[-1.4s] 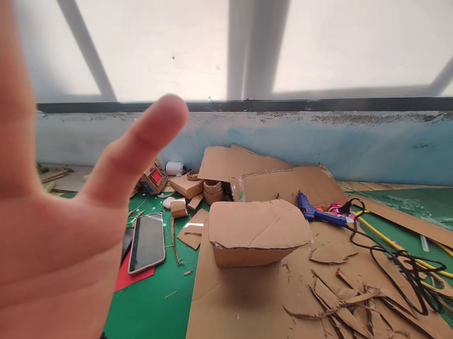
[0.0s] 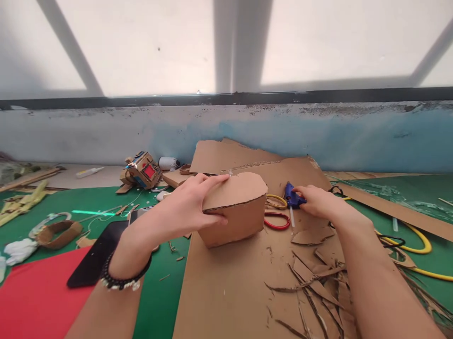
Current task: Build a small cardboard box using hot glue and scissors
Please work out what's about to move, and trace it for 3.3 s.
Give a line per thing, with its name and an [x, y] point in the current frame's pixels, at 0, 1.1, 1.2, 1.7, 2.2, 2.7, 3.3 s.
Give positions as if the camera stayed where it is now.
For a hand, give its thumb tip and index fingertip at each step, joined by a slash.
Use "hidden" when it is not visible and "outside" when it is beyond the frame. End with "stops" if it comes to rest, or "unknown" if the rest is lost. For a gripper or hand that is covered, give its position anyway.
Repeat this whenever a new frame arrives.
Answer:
small cardboard box: [234, 209] [225, 222] [234, 228] [239, 231] [263, 236] [265, 231] [261, 230]
blue hot glue gun: hidden [283, 203] [293, 203] [294, 204] [310, 215] stops
left hand: [227, 218]/[228, 176] [186, 194]/[185, 188] [195, 199]/[189, 188] [202, 205]/[197, 189] [237, 241]/[206, 193] [187, 207]/[189, 195] [150, 220]/[158, 203]

